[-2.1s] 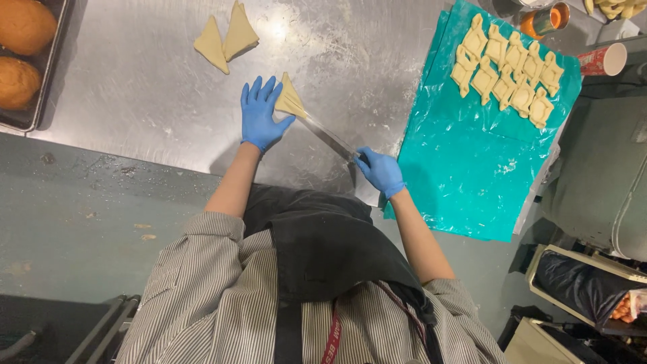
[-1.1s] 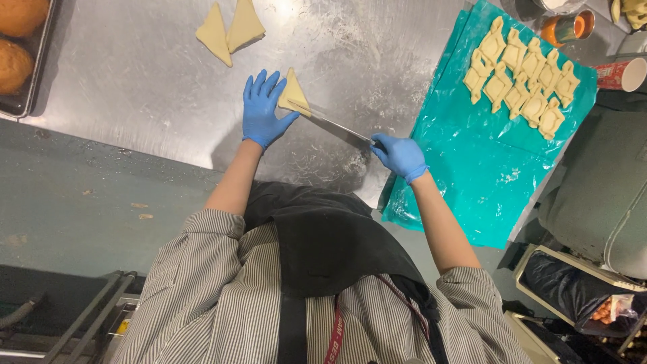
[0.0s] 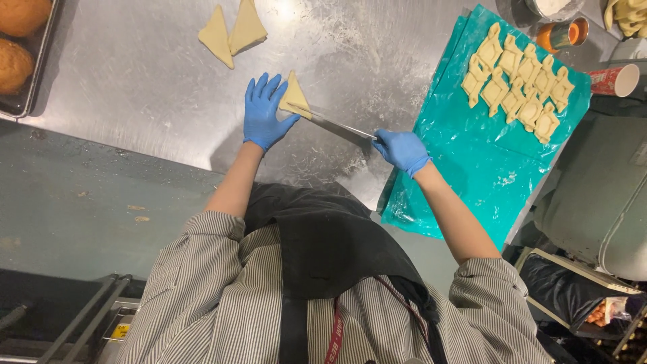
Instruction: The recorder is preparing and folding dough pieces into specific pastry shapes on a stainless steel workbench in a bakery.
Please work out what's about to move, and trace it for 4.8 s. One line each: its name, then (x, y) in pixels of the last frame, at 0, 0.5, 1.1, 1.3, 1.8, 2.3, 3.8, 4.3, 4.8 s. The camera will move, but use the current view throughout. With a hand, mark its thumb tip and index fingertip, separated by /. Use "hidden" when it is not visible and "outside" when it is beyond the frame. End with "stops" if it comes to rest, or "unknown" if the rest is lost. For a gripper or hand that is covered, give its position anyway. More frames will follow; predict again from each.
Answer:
long knife with black handle: (350, 129) (350, 131) (351, 131) (349, 136) (347, 134) (344, 133) outside stops
slit pastry dough piece: (294, 97) (295, 97) (295, 96) (297, 96) (299, 96) (300, 96) (322, 134) (323, 131) (322, 127)
left hand: (299, 115)/(285, 83) (299, 120)/(287, 98) (301, 124)/(292, 103) (302, 122)/(292, 102) (280, 100)/(276, 85) (293, 88)/(299, 93) (322, 131)/(321, 125) stops
right hand: (373, 143)/(379, 138) (372, 143)/(380, 140) (371, 143)/(377, 136) (372, 147)/(380, 143) (368, 150)/(371, 142) (364, 150)/(368, 142) (331, 136)/(330, 131) stops

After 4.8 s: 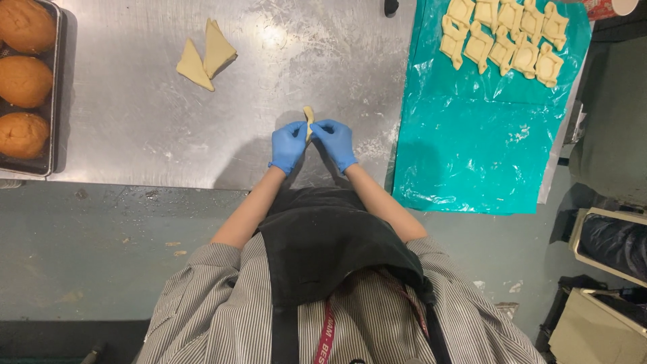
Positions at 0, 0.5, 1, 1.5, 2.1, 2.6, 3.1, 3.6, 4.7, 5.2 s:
folded dough triangle: (193, 65) (193, 65) (193, 65) (193, 65) (200, 74) (226, 59) outside outside hidden hidden
small stack of folded dough triangles: (218, 49) (218, 49) (218, 49) (218, 49) (218, 49) (224, 47) outside outside hidden hidden
left hand: (306, 126)/(306, 125) (309, 126)/(308, 125) (305, 124)/(305, 124) (297, 122)/(296, 118) (200, 64)/(179, 57) (235, 53)/(211, 38) (283, 1)/outside (288, 29)/(266, 5) (308, 118)/(300, 115) (306, 119)/(300, 115)
right hand: (314, 126)/(314, 126) (317, 123)/(313, 127) (322, 123)/(318, 125) (325, 126)/(328, 119) (326, 91)/(332, 77) (309, 86)/(310, 77) outside outside (328, 124)/(333, 115) (330, 123)/(333, 114)

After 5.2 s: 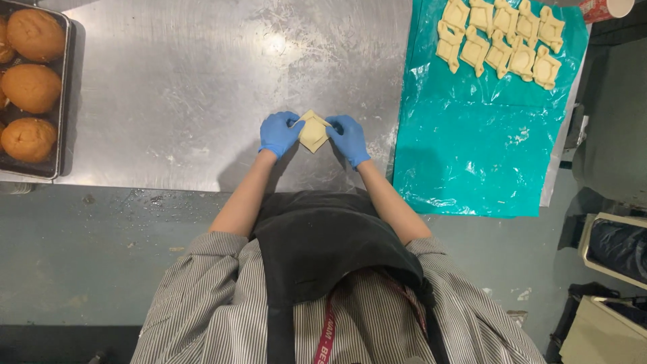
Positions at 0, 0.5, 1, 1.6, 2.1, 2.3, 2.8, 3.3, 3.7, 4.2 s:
left hand: (303, 123)/(297, 120) (302, 129)/(306, 122) (302, 147)/(304, 140) (307, 145)/(305, 141) (306, 124)/(303, 124) (308, 142)/(304, 128) (303, 134)/(301, 127) (307, 131)/(305, 122) (308, 129)/(310, 118) (313, 126)/(311, 117)
right hand: (327, 127)/(329, 119) (318, 129)/(319, 120) (319, 146)/(312, 139) (314, 143)/(315, 138) (314, 122)/(316, 117) (313, 138)/(316, 130) (308, 132)/(311, 125) (319, 121)/(322, 117) (322, 131)/(326, 127) (343, 125)/(339, 118)

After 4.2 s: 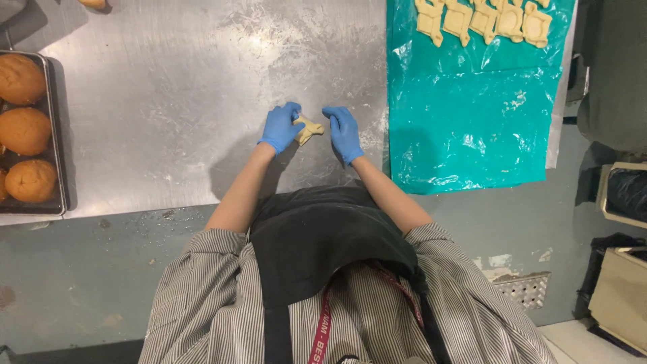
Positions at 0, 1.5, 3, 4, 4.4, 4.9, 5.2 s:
slit pastry dough piece: (307, 128) (431, 53) stops
pastry dough square: hidden hidden outside (279, 133) (283, 122) stops
left hand: (302, 123)/(299, 113) (319, 128)/(312, 123) (261, 86)/(229, 75) (280, 155)/(278, 146) (282, 122)/(280, 121) (276, 113)/(271, 107) (282, 148)/(283, 132)
right hand: (331, 117)/(326, 111) (442, 53)/(456, 38) outside (291, 148)/(291, 141) (289, 126)/(293, 115) (294, 122)/(300, 114) (301, 130)/(305, 128)

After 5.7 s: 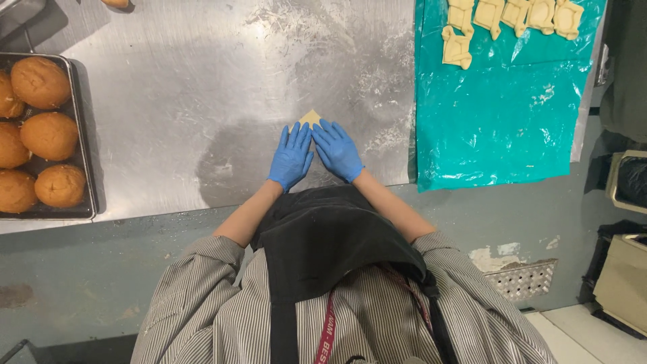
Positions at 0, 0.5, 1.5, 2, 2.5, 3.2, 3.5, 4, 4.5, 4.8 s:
pastry dough square: (310, 121) (310, 120) (316, 117) (318, 96) outside outside hidden hidden hidden hidden
pastry dough square: outside outside outside outside outside outside (293, 80) (309, 135) (315, 130) (315, 132)
left hand: (312, 153)/(309, 129) (320, 156)/(314, 127) (314, 124)/(313, 99) (314, 107)/(311, 100) (264, 59)/(260, 52) (270, 60)/(262, 50) (268, 93)/(273, 93) (296, 137)/(291, 132) (323, 150)/(322, 140) (319, 148)/(319, 136)
right hand: (319, 143)/(316, 129) (320, 154)/(318, 129) (324, 137)/(320, 122) (326, 94)/(329, 71) outside outside (295, 96)/(294, 89) (332, 133)/(333, 129) (327, 141)/(332, 142) (326, 143)/(332, 142)

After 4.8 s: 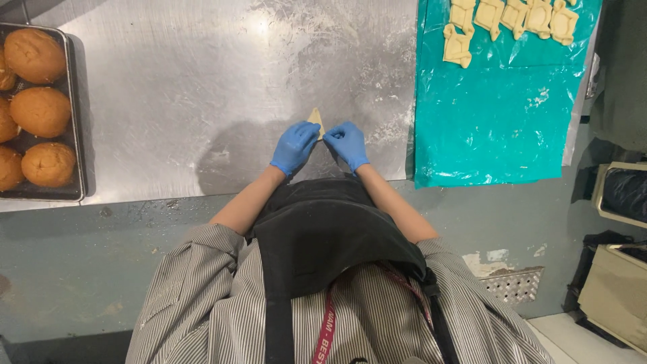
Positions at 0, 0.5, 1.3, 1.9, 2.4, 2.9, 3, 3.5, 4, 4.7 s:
pastry dough square: (314, 124) (316, 132) (317, 127) (312, 125) (315, 129) outside outside outside hidden hidden
pastry dough square: outside outside outside outside outside outside outside outside (296, 116) (299, 114)
left hand: (318, 139)/(318, 128) (309, 135)/(317, 116) (311, 135)/(318, 111) (315, 135)/(307, 105) (321, 133)/(314, 124) (277, 63)/(269, 52) (280, 63)/(270, 51) (284, 66)/(271, 51) (271, 104)/(280, 102) (301, 140)/(294, 131)
right hand: (325, 136)/(330, 136) (326, 139)/(331, 139) (326, 141)/(327, 129) (325, 144)/(324, 126) (320, 136)/(323, 112) outside outside outside (302, 101)/(306, 91) (305, 132)/(306, 126)

